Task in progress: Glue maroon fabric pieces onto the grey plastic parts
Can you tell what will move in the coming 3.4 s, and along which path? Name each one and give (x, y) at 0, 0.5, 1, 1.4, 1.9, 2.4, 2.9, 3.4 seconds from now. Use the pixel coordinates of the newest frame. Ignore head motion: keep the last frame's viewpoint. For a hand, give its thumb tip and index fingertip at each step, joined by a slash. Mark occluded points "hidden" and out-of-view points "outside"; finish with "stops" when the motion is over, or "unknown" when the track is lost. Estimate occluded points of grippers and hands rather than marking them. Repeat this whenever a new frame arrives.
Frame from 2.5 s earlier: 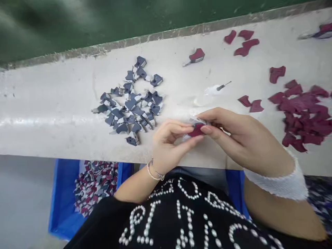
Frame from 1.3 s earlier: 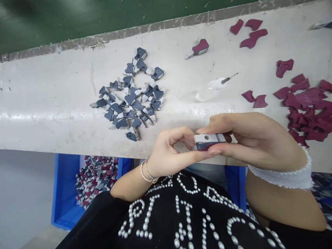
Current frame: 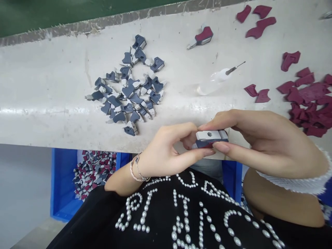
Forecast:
grey plastic part with maroon fabric: (212, 138) (210, 136) (210, 134) (210, 136) (211, 137) (212, 136) (211, 137) (207, 131)
left hand: (219, 160)/(201, 150) (220, 160)/(203, 148) (218, 155)/(201, 146) (218, 156)/(206, 147) (218, 155)/(201, 149) (215, 155)/(200, 150) (221, 162)/(205, 148) (214, 148)/(205, 140)
right hand: (215, 145)/(205, 136) (209, 142)/(204, 136) (207, 138)/(207, 138) (208, 141)/(205, 137) (210, 140)/(205, 138) (210, 136)/(209, 137) (215, 141)/(208, 142) (220, 129)/(217, 132)

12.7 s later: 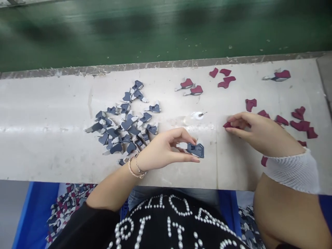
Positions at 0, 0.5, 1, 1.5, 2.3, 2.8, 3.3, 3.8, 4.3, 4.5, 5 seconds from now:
grey plastic part: (195, 149) (203, 146) (203, 151) (204, 143) (203, 143) (207, 145) (205, 148) (205, 149) (203, 151) (202, 151) (199, 146)
maroon fabric piece: (228, 125) (225, 134) (220, 151) (204, 148) (201, 145) (204, 147) (204, 150) (205, 152) (204, 154) (203, 153) (199, 149)
left hand: (201, 165)/(194, 147) (202, 157)/(198, 143) (196, 154)/(189, 146) (198, 152)/(196, 145) (200, 153)/(196, 145) (204, 158)/(199, 148) (203, 160)/(200, 150) (205, 162)/(202, 152) (207, 166)/(203, 154) (206, 165)/(203, 155) (200, 157)/(196, 144)
right hand: (224, 126)/(228, 124) (220, 136)/(218, 139) (214, 155)/(215, 146) (205, 150)/(204, 154) (201, 147)/(203, 147) (202, 145)/(200, 144) (200, 145)/(202, 152) (205, 149)/(202, 154) (203, 150)/(209, 156) (204, 147)/(206, 154) (206, 150)/(195, 142)

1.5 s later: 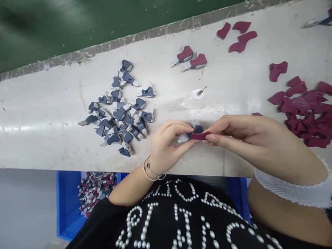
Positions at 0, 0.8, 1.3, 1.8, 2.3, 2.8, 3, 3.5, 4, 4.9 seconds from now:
grey plastic part: (194, 131) (192, 131) (196, 134) (195, 138) (194, 140) (193, 142) (192, 141) (188, 136) (191, 143) (219, 34)
grey plastic part: (148, 92) (148, 92) (148, 92) (148, 92) (148, 92) (148, 92) (148, 92) (148, 92) (148, 92) (165, 106)
maroon fabric piece: (200, 136) (195, 133) (198, 135) (198, 140) (197, 142) (195, 144) (194, 144) (190, 139) (191, 149) (221, 28)
left hand: (198, 140)/(195, 131) (201, 140)/(195, 131) (204, 146)/(198, 135) (203, 148)/(199, 137) (205, 151)/(200, 140) (207, 156)/(201, 142) (206, 154)/(201, 144) (199, 145)/(194, 130) (203, 152)/(192, 146) (148, 96)/(146, 91)
right hand: (204, 137)/(205, 141) (200, 133)/(204, 134) (201, 131)/(200, 130) (198, 132)/(202, 139) (204, 136)/(202, 141) (202, 138)/(210, 144) (203, 134)/(206, 141) (206, 137)/(193, 128) (202, 147)/(185, 137) (202, 100)/(204, 77)

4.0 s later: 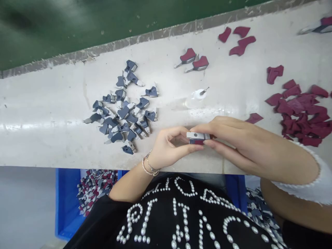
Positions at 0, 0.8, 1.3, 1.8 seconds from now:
clear glue bottle with needle tip: (197, 97) (197, 97) (251, 90) (282, 118)
grey plastic part: (198, 138) (224, 41) stops
grey plastic part: (151, 92) (169, 107) (183, 118) (193, 135)
maroon fabric piece: (198, 143) (226, 35) stops
left hand: (205, 149)/(194, 144) (152, 96)/(150, 90) (185, 127)/(179, 118) (200, 148)/(202, 128)
right hand: (205, 144)/(188, 135) (204, 100)/(206, 79) (236, 102)/(239, 84) (256, 132)/(241, 114)

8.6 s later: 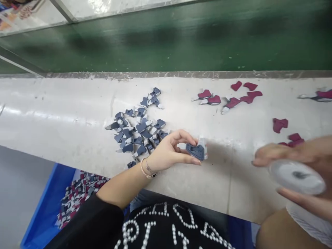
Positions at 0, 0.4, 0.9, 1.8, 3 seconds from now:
clear glue bottle with needle tip: hidden (219, 143) (227, 145) stops
grey plastic part: (196, 150) (196, 157) (201, 162) (208, 167) (214, 172)
maroon fabric piece: (257, 161) (260, 160) (262, 159) (213, 175) (216, 177)
left hand: (200, 166)/(192, 146) (201, 175)/(193, 153) (208, 175)/(199, 159) (211, 176)/(209, 166) (218, 185)/(215, 173)

